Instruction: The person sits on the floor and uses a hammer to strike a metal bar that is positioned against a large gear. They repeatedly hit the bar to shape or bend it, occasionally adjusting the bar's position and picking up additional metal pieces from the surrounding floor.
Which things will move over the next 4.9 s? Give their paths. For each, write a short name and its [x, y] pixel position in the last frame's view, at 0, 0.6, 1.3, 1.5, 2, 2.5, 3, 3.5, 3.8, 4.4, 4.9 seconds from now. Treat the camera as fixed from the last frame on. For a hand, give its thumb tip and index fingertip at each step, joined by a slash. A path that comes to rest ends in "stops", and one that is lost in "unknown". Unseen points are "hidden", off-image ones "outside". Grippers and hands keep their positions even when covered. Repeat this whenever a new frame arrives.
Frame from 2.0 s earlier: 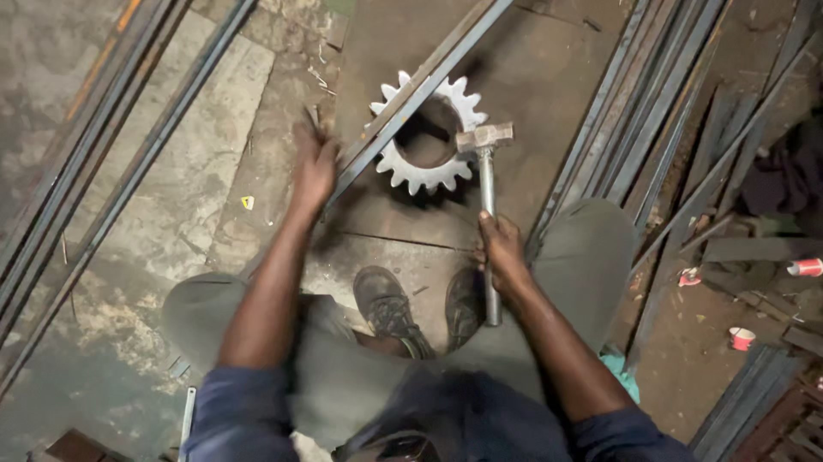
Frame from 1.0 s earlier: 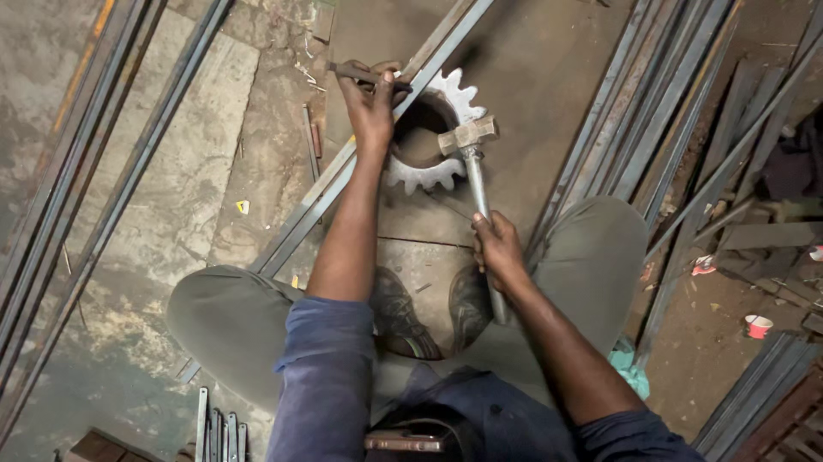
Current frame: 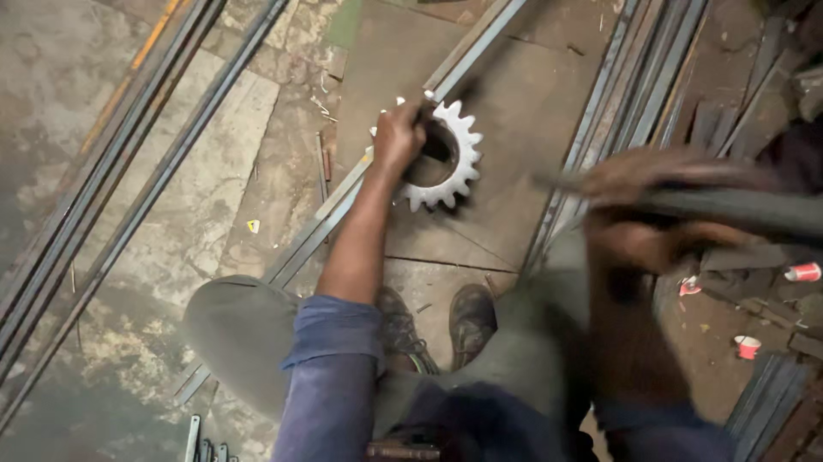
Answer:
steel-handled hammer: [720, 205] [500, 214] [467, 240] [470, 239] [472, 240] [471, 241] [472, 240] [474, 239] [474, 238] [494, 219] [644, 136]
dark steel punch: [423, 109] [329, 132] [310, 218] [331, 176] [355, 169] [322, 131] [348, 117] [351, 115] [354, 115] [365, 112] [395, 116]
pair of long square steel bars: [433, 92] [430, 106] [421, 117] [415, 118] [385, 136] stops
left hand: [424, 113]/[430, 99] [356, 147]/[342, 132] [323, 238]/[305, 214] [341, 212]/[332, 182] [375, 176]/[351, 163] [330, 123]/[314, 119] [361, 111]/[353, 104] [365, 111]/[349, 108] [366, 109]/[351, 108] [380, 110]/[369, 108] [395, 120]/[396, 111]
right hand: [589, 208]/[578, 205] [499, 235]/[493, 249] [470, 245]/[460, 267] [475, 249]/[466, 270] [474, 249]/[465, 270] [475, 248]/[467, 270] [473, 250]/[467, 270] [476, 250]/[468, 271] [477, 250]/[467, 270] [501, 245]/[486, 256] [511, 161]/[522, 158]

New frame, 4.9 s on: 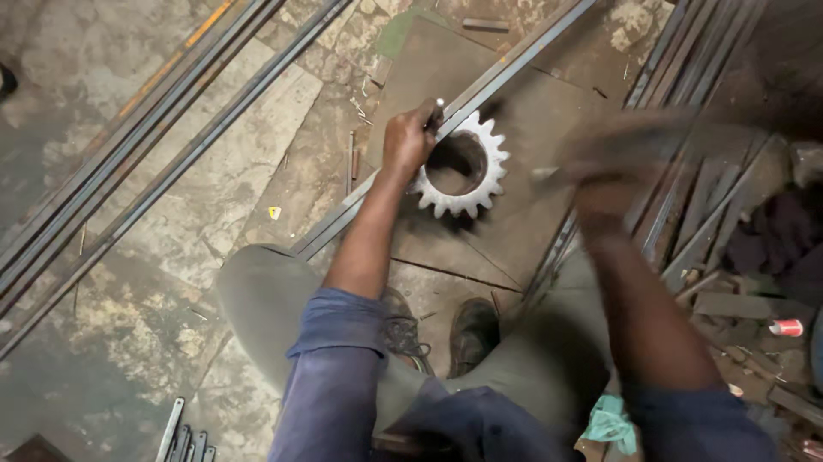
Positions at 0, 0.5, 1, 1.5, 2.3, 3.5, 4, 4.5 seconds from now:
steel-handled hammer: [675, 144] [497, 224] [485, 238] [486, 238] [612, 215] [477, 254] stops
dark steel punch: [433, 115] [377, 125] [399, 125] [398, 125] [434, 122] [372, 163] [374, 157] [362, 159]
left hand: [433, 119]/[436, 111] [392, 124]/[382, 121] [413, 122]/[405, 121] [412, 123]/[404, 122] [440, 129]/[437, 114] [384, 175]/[372, 158] [388, 172]/[373, 162] [377, 171]/[360, 162]
right hand: [548, 157]/[555, 160] [495, 240]/[491, 257] [485, 249]/[476, 268] [487, 249]/[478, 268] [555, 227]/[543, 234] [478, 259]/[471, 283] stops

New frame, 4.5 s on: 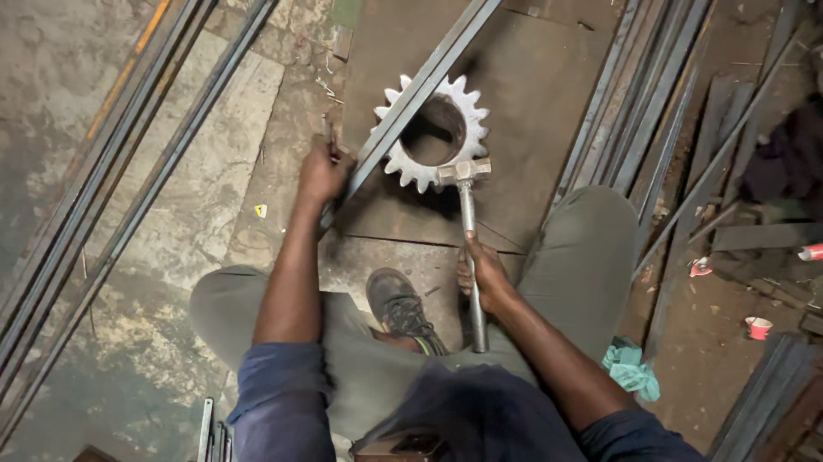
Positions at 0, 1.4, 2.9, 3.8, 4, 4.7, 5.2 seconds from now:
steel-handled hammer: [469, 227] [462, 226] [463, 228] [471, 222] [507, 187] [502, 163] [484, 201]
dark steel punch: [332, 144] [358, 68] [378, 66] [387, 65] [393, 68] [331, 76] [266, 131]
pair of long square steel bars: [406, 107] [418, 87] stops
left hand: [351, 154]/[331, 147] [384, 73]/[355, 57] [393, 70]/[371, 51] [399, 76]/[382, 55] [400, 85]/[385, 54] [351, 82]/[345, 79] [283, 132]/[281, 127]
right hand: [471, 232]/[465, 258] [464, 236]/[458, 261] [465, 238]/[458, 260] [473, 238]/[465, 257] [507, 218]/[487, 234] [496, 180]/[493, 200] [474, 208]/[473, 226]

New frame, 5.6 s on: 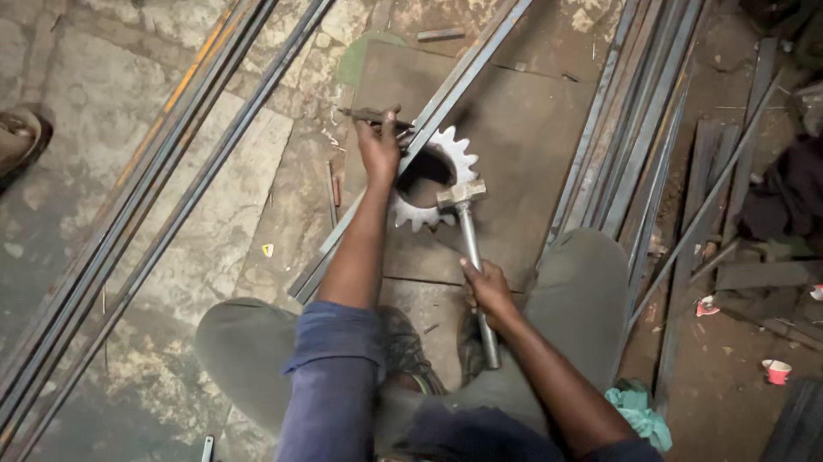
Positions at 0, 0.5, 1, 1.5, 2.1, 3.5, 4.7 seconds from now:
steel-handled hammer: [471, 246] [468, 243] [481, 227] [518, 146] [484, 241] [463, 257] [469, 269]
dark steel punch: [375, 118] [379, 114] [397, 105] [426, 122] [324, 191] [335, 195] [338, 201]
pair of long square steel bars: [415, 141] [415, 141] [415, 141] [415, 141] [421, 139] [503, 28] [420, 150]
left hand: [389, 115]/[385, 109] [390, 107]/[378, 107] [410, 108]/[400, 106] [421, 132]/[430, 108] [339, 206]/[318, 193] [363, 216]/[337, 197] [384, 209]/[362, 194]
right hand: [463, 260]/[470, 277] [460, 259]/[467, 273] [485, 249]/[480, 265] [501, 179]/[510, 182] [475, 256]/[482, 274] [456, 262]/[462, 276] [461, 282]/[469, 295]

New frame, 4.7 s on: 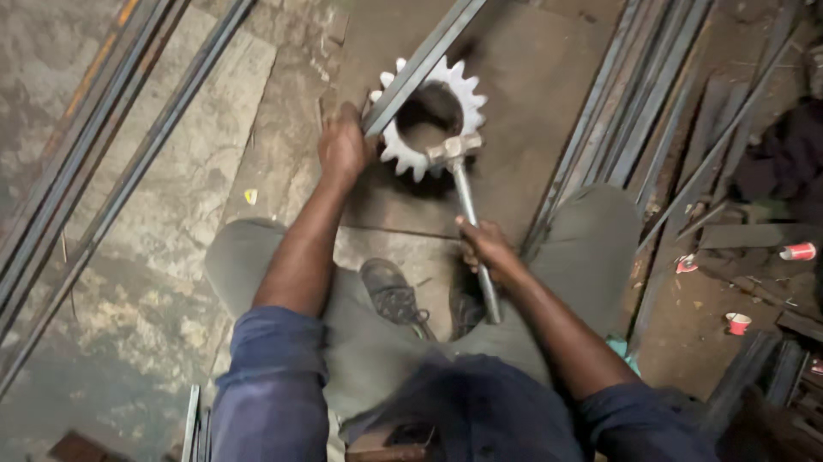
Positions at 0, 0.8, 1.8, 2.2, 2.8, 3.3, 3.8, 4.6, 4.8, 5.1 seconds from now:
steel-handled hammer: [467, 205] [469, 203] [463, 200] [463, 200] [462, 198] [462, 200] [463, 203] [498, 124] [480, 167] [467, 227]
dark steel punch: [327, 121] [312, 96] [345, 90] [346, 90] [345, 89] [347, 90] [359, 88] [398, 111] [368, 91] [322, 108]
left hand: [378, 135]/[354, 114] [320, 82]/[319, 82] [350, 80]/[348, 80] [352, 81]/[345, 82] [351, 81]/[344, 82] [354, 81]/[351, 84] [371, 80]/[365, 85] [388, 105]/[392, 94] [375, 90]/[368, 82] [327, 98]/[323, 96]
right hand: [458, 218]/[465, 233] [462, 220]/[470, 235] [456, 220]/[463, 234] [455, 220]/[463, 234] [454, 218]/[462, 232] [454, 219]/[462, 234] [470, 210]/[462, 235] [465, 169]/[478, 165] [461, 189]/[476, 197] [447, 238]/[462, 251]

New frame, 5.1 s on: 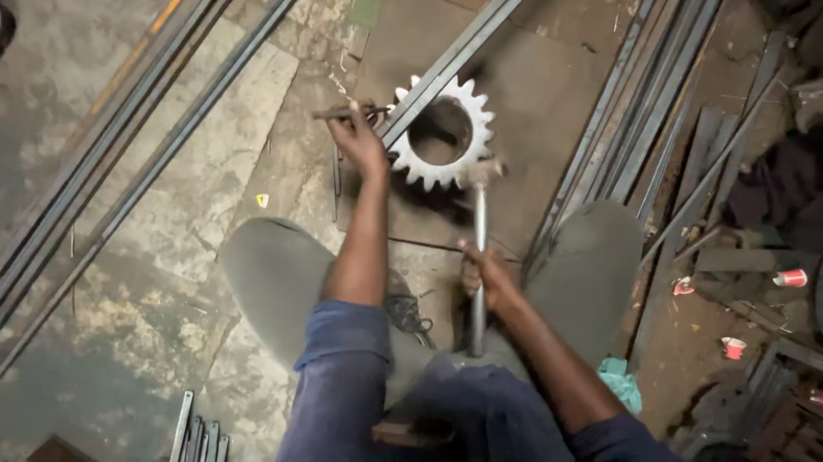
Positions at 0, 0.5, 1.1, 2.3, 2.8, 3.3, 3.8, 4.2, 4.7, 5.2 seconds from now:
steel-handled hammer: [481, 231] [481, 237] [480, 241] [479, 237] [629, 203] [467, 158] [477, 225] [468, 223] [465, 224] [461, 218]
dark steel punch: [350, 113] [367, 92] [374, 100] [382, 95] [403, 99] [388, 119] [342, 89] [342, 131] [348, 133] [360, 106]
pair of long square steel bars: [449, 68] [449, 68] [449, 68] [449, 68] [449, 68] [449, 68] [449, 68] outside outside outside
left hand: [355, 103]/[351, 102] [368, 90]/[366, 92] [377, 95]/[371, 96] [391, 91]/[386, 93] [407, 97]/[405, 87] [406, 123]/[408, 99] [355, 92]/[348, 90] [371, 136]/[348, 118] [378, 139]/[361, 120] [374, 117]/[351, 101]
right hand: [462, 241]/[476, 255] [454, 255]/[465, 264] [454, 256]/[463, 265] [453, 256]/[463, 260] [519, 223]/[526, 227] [476, 171]/[489, 177] [460, 234]/[468, 237] [450, 230]/[459, 233] [446, 236]/[455, 236] [443, 238]/[453, 243]

